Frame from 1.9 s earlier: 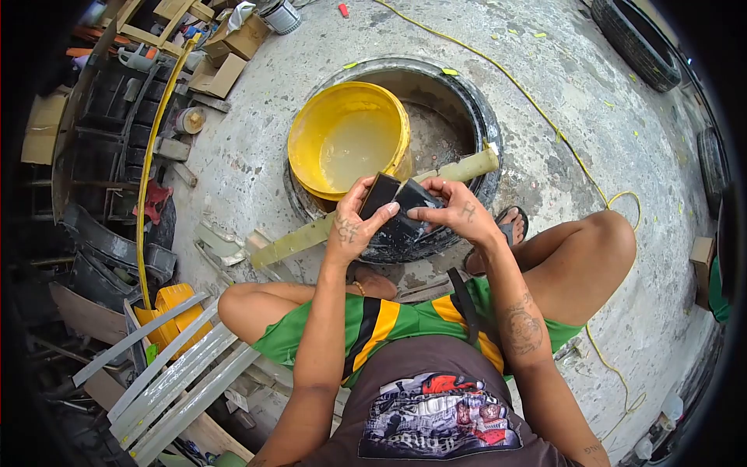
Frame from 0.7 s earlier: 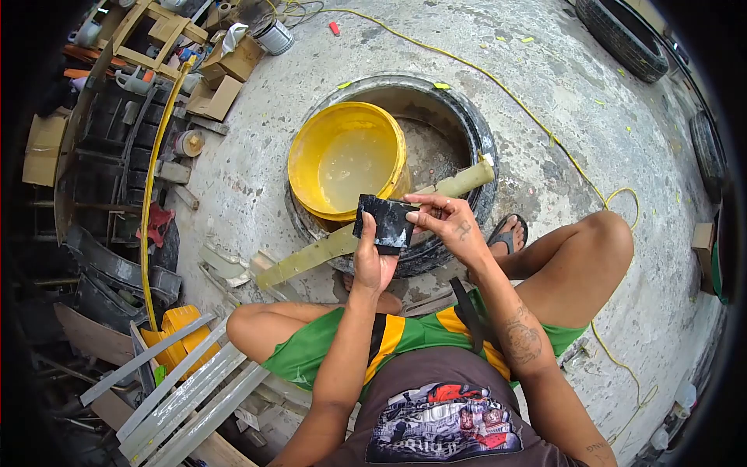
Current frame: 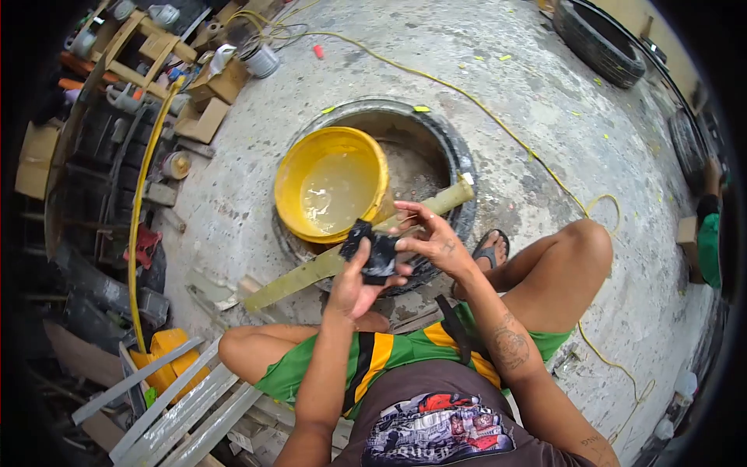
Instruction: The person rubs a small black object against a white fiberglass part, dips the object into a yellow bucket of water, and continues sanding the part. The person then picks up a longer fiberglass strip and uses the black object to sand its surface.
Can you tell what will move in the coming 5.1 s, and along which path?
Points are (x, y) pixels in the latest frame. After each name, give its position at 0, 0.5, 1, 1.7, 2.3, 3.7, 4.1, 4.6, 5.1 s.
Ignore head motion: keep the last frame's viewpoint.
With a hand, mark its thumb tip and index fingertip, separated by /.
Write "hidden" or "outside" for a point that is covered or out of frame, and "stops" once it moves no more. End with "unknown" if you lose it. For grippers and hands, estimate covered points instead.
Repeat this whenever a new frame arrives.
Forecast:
black sandpaper-wrapped block: (372, 251) (326, 253) (367, 266) (369, 252) (415, 233) (419, 229) (422, 227) (439, 212) (455, 197)
long off-white fiberglass part: (391, 224) (372, 240) (392, 247) (403, 239) (428, 212) (433, 206) (436, 202) (462, 184) (392, 222)
left hand: (361, 241)/(389, 234) (333, 251)/(335, 245) (375, 269)/(368, 255) (375, 260)/(372, 235) (409, 246)/(415, 226) (423, 235)/(425, 219) (428, 230)/(431, 215) (458, 208)/(461, 193) (456, 205)/(456, 188)
right hand: (396, 247)/(394, 210) (453, 177)/(464, 174) (471, 207)/(472, 198) (482, 166)/(482, 169) (481, 163)/(478, 166) (480, 162)/(478, 163) (481, 160)/(477, 162) (498, 162)/(478, 163) (489, 170)/(464, 166)

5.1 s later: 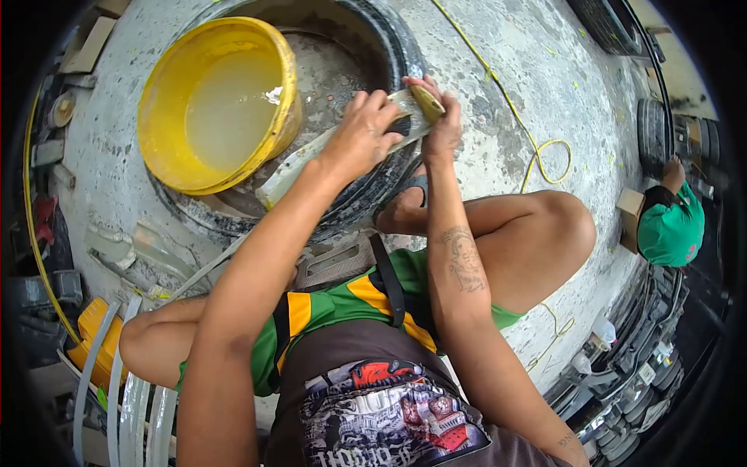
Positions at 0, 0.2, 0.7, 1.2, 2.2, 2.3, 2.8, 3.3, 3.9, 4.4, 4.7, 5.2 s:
black sandpaper-wrapped block: (398, 124) (419, 111) (401, 123) (392, 127) (382, 130) (371, 137) (409, 112) (403, 110) (409, 107) (405, 106) (408, 102) (402, 113)
long off-white fiberglass part: (298, 170) (302, 164) (301, 160) (297, 166) (396, 123) (386, 123) (303, 156) (394, 139) (400, 136) (397, 135) (391, 138) (301, 158)
left hand: (398, 136)/(402, 111) (414, 126)/(420, 104) (408, 126)/(412, 105) (396, 131)/(404, 111) (388, 141)/(394, 119) (381, 142)/(386, 119) (402, 127)/(408, 108) (402, 117)/(406, 97) (402, 122)/(409, 104) (401, 114)/(406, 94) (400, 112)/(405, 87) (400, 118)/(408, 97)
right hand: (453, 94)/(414, 79) (444, 96)/(422, 85) (447, 96)/(421, 85) (450, 94)/(414, 83) (433, 94)/(425, 85) (431, 94)/(429, 85) (432, 95)/(427, 89) (434, 94)/(423, 88) (448, 96)/(416, 84) (432, 91)/(423, 90) (436, 93)/(415, 86) (439, 94)/(421, 88)

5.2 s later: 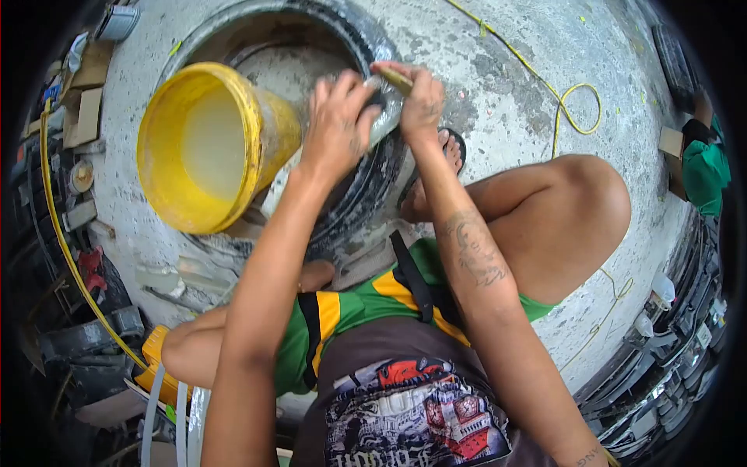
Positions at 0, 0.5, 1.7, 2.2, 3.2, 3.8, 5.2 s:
black sandpaper-wrapped block: (372, 104) (370, 115) (390, 98) (382, 112) (390, 100) (322, 165) (283, 247)
long off-white fiberglass part: (284, 181) (285, 183) (356, 158) (379, 132) (287, 172) (347, 135) (289, 195)
left hand: (372, 110)/(373, 85) (373, 117)/(377, 94) (374, 117)/(387, 99) (378, 118)/(389, 98) (381, 117)/(385, 98) (333, 161)/(334, 142) (297, 250)/(276, 229)
right hand: (406, 71)/(389, 69) (413, 67)/(382, 67) (405, 72)/(390, 67) (407, 69)/(387, 65) (407, 70)/(386, 66) (401, 73)/(394, 69) (320, 33)/(321, 34)

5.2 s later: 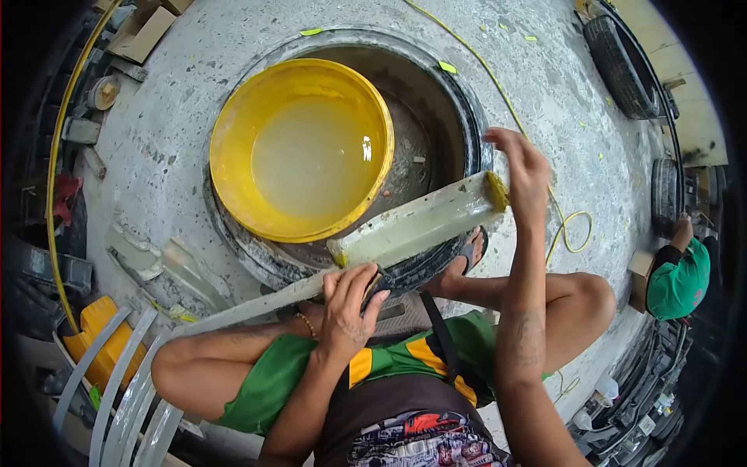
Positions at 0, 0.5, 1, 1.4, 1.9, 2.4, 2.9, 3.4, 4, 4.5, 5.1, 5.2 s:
black sandpaper-wrapped block: (372, 287) (365, 270) (359, 271) (365, 285) (362, 303) (330, 313) (284, 292) (292, 289) (301, 290) (305, 291) (285, 170) (302, 126)
small pale soap-like piece: (419, 159) (423, 163) (428, 170) (434, 179) (429, 224) (405, 237) hidden hidden hidden hidden (495, 146) (496, 147)
left hand: (383, 294)/(374, 268) (373, 279)/(363, 250) (369, 275)/(356, 249) (371, 291)/(360, 265) (372, 312)/(363, 289) (338, 318)/(325, 298) (297, 292)/(274, 273) (305, 291)/(284, 270) (314, 290)/(295, 271) (317, 290)/(297, 274) (303, 171)/(284, 161) (314, 137)/(298, 126)
right hand: (501, 137)/(487, 132) (412, 162)/(413, 156) (410, 162)/(412, 154) (437, 186)/(444, 176) (421, 229)/(434, 217) (402, 235)/(409, 225) (388, 235)/(391, 228) (454, 203)/(467, 197) (438, 210)/(438, 210) (468, 171)/(461, 167) (484, 149)/(484, 129) (483, 152)/(486, 130)

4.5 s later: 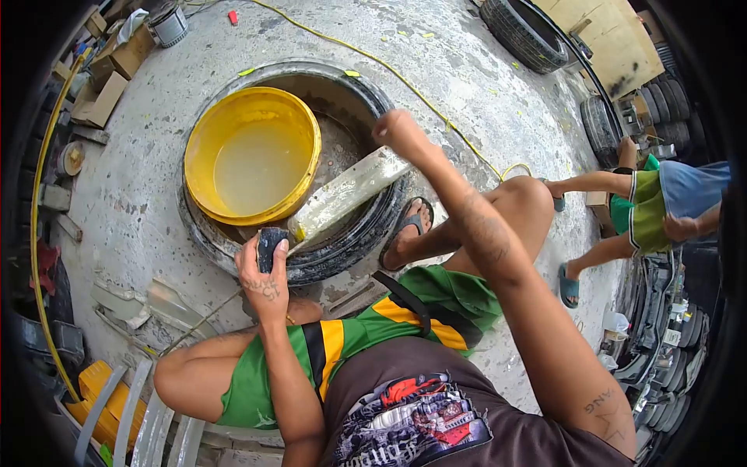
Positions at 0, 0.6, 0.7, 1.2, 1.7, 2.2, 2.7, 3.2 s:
black sandpaper-wrapped block: (272, 248) (244, 155) (251, 134) (247, 128) (241, 118) (317, 141) (308, 147) (248, 141)
left hand: (281, 243)/(264, 237) (257, 151)/(242, 151) (261, 139)/(248, 136) (252, 162)/(252, 155) (232, 110)/(222, 108) (262, 146)/(251, 131) (228, 152)/(218, 148) (215, 155)/(204, 140)
right hand: (380, 137)/(374, 136) (394, 125)/(390, 110) (394, 126)/(392, 111) (328, 104)/(338, 90) (333, 186)/(334, 182) (426, 181)/(424, 182) (428, 190)/(423, 169) (288, 137)/(293, 126)

